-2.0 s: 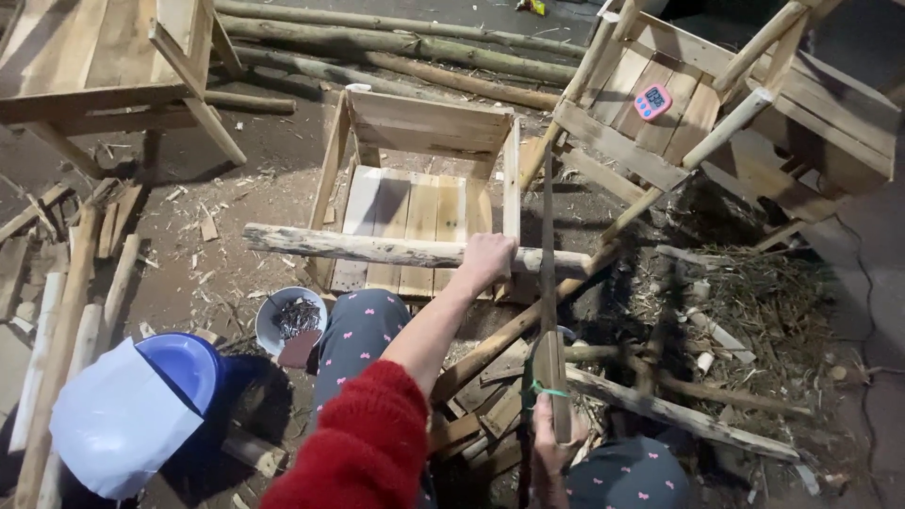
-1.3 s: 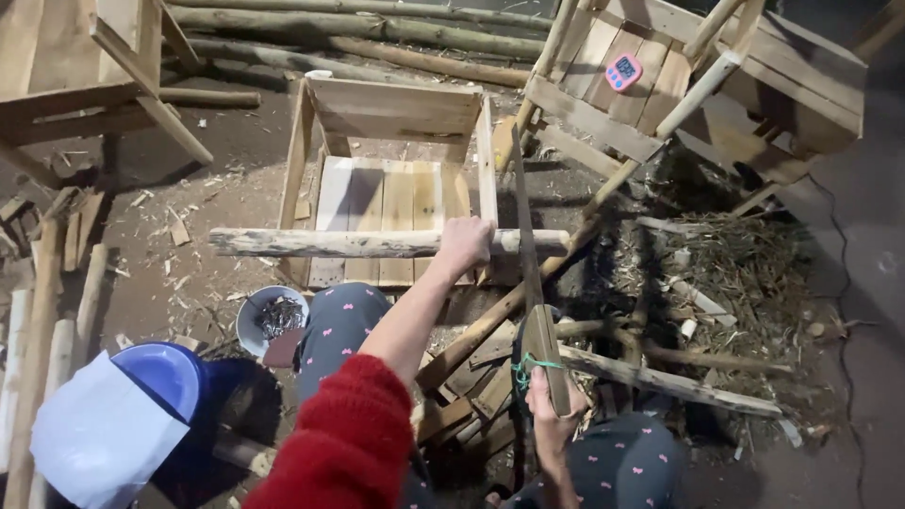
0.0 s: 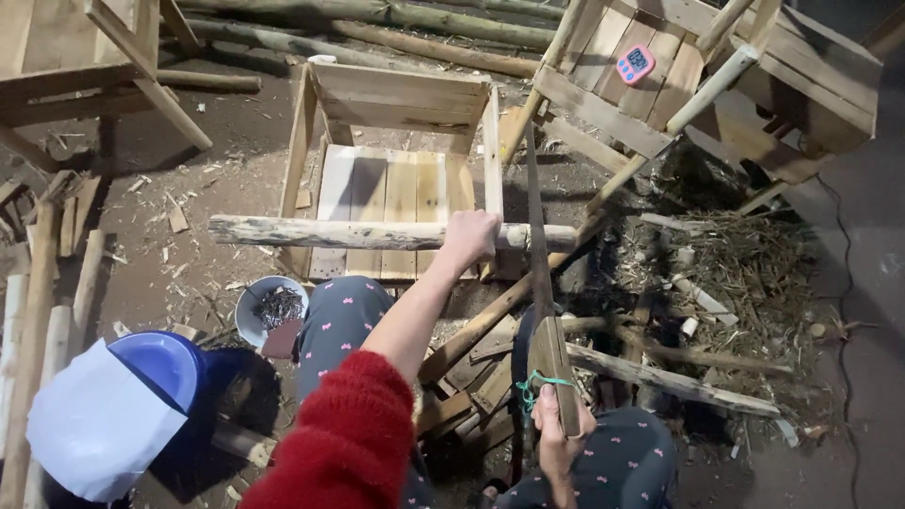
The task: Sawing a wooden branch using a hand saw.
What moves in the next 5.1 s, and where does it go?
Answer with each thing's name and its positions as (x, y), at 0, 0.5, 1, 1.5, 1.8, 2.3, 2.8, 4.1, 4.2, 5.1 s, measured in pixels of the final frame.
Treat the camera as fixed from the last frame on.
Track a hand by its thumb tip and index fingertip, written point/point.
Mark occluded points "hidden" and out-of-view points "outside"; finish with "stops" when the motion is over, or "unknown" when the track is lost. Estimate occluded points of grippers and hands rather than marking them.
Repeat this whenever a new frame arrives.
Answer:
hand saw with wooden handle: (543, 290) (542, 289) (542, 286) (544, 266) (543, 289) (546, 293) (549, 290) (539, 290) (540, 285) (536, 258)
right hand: (548, 390)/(539, 389) (547, 386)/(539, 387) (547, 386)/(537, 388) (548, 361)/(540, 372) (544, 395)/(541, 398) (559, 394)/(549, 416) (560, 388)/(553, 406) (545, 387)/(540, 400) (547, 382)/(537, 387) (537, 347)/(531, 350)

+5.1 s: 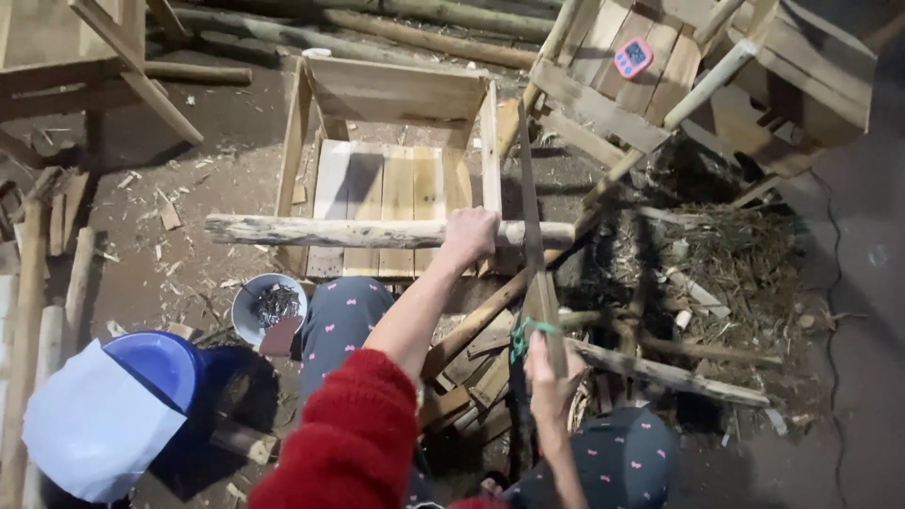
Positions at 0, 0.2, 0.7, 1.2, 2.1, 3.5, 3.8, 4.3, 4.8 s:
hand saw with wooden handle: (533, 252) (538, 312) (536, 311) (537, 305) (540, 326) (558, 311) (546, 291) (537, 280) (536, 274)
right hand: (535, 340)/(529, 343) (539, 419)/(541, 421) (537, 415)/(535, 418) (539, 411)/(535, 420) (543, 441)/(542, 436) (585, 420)/(585, 404) (558, 388)/(559, 379) (548, 371)/(544, 378) (539, 357)/(533, 363)

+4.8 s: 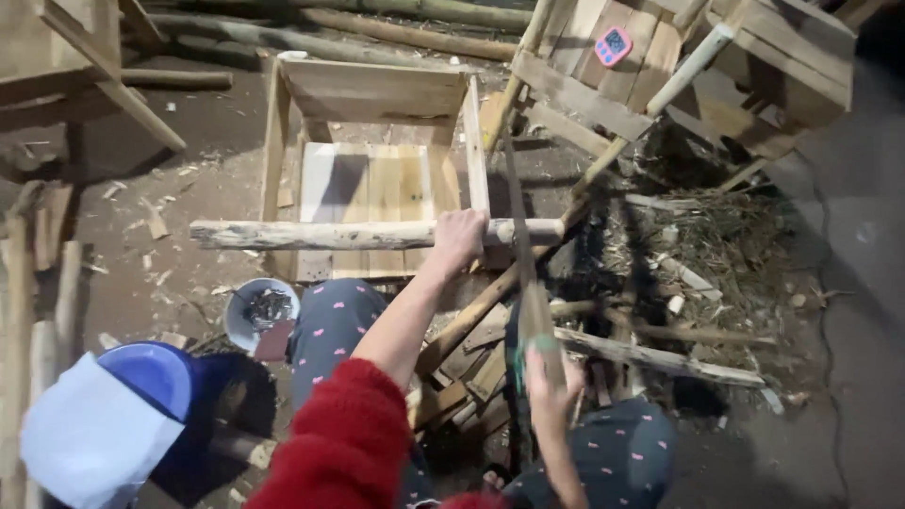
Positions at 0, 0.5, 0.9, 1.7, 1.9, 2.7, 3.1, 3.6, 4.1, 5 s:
hand saw with wooden handle: (526, 271) (532, 316) (547, 318) (531, 310) (523, 259) (528, 275) (532, 316) stops
right hand: (532, 354)/(526, 361) (543, 421)/(538, 421) (568, 427)/(564, 443) (543, 422)/(539, 437) (528, 348)/(523, 348) (539, 364)/(538, 381) (544, 428)/(544, 429) (547, 418)/(540, 424) (547, 427)/(547, 426) (553, 420)/(550, 421)

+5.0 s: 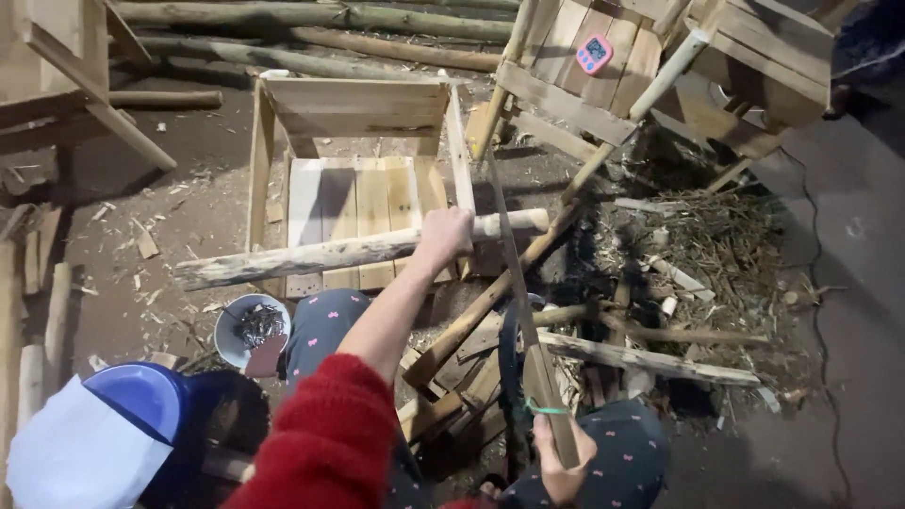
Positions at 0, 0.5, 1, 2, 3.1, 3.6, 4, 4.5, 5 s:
hand saw with wooden handle: (525, 314) (530, 313) (521, 317) (523, 327) (523, 304) (526, 315) (534, 319) (537, 292) (520, 270)
left hand: (457, 235)/(458, 236) (452, 226)/(458, 226) (456, 237)/(456, 229) (456, 225)/(460, 233) (465, 240)/(466, 235) (460, 227)/(458, 231) (458, 223)/(460, 224) (460, 243)/(470, 215) (457, 237)/(457, 237)
right hand: (542, 421)/(540, 422) (558, 420)/(551, 432) (538, 423)/(537, 425) (541, 432)/(535, 429) (540, 405)/(537, 423) (543, 421)/(538, 432) (560, 429)/(552, 433) (556, 398)/(548, 398) (538, 365)/(533, 358)

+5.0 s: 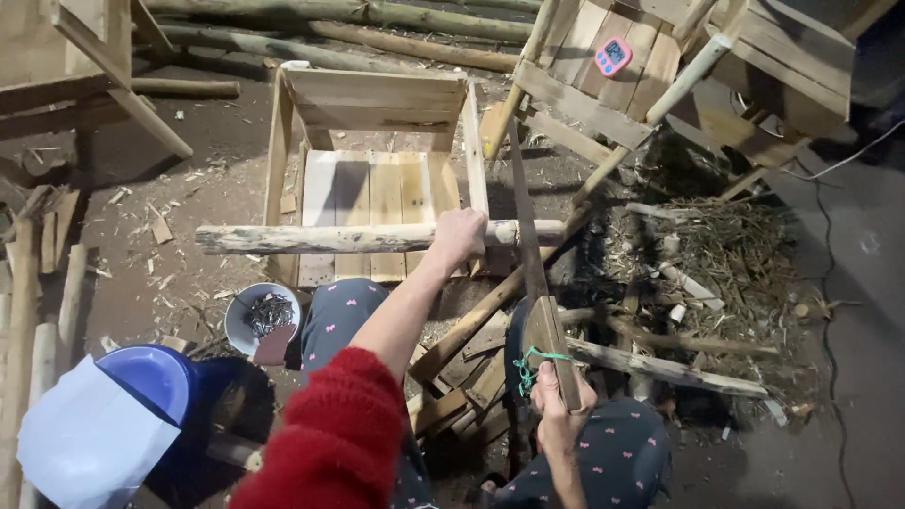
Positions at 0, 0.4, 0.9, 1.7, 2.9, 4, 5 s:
hand saw with wooden handle: (533, 271) (529, 272) (531, 300) (530, 319) (533, 296) (534, 273) (535, 270)
right hand: (547, 367)/(541, 360) (542, 363)/(531, 366) (538, 399)/(534, 408) (531, 387)/(531, 394) (542, 400)/(539, 405) (533, 360)/(532, 356) (533, 359)/(533, 360)

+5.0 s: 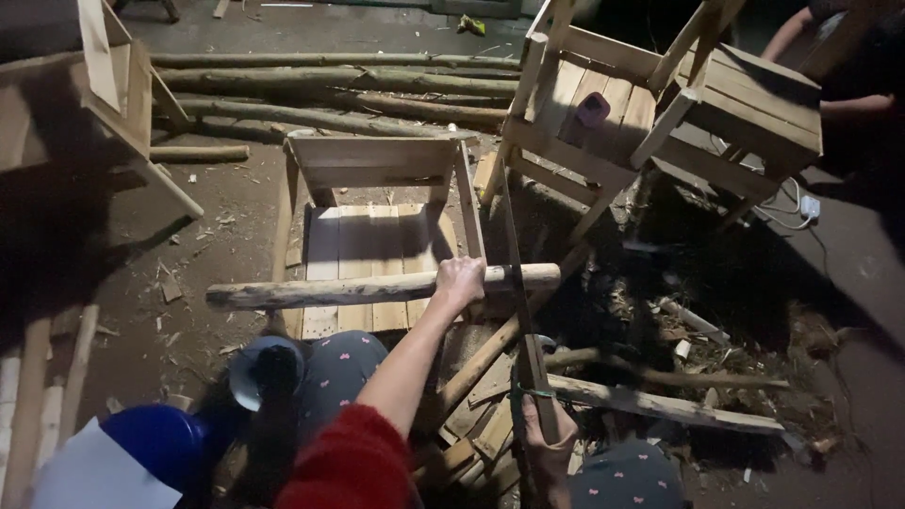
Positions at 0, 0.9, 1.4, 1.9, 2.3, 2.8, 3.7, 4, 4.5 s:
hand saw with wooden handle: (523, 311) (522, 314) (516, 291) (514, 303) (514, 293) (517, 288) (529, 365) (523, 362) (526, 357)
right hand: (526, 403)/(527, 403) (530, 407)/(527, 417) (528, 376)/(520, 380) (526, 389)/(523, 395) (518, 380)/(517, 393) (523, 383)/(519, 393) (537, 471)/(542, 472) (531, 467)/(539, 462) (542, 469)/(535, 473)

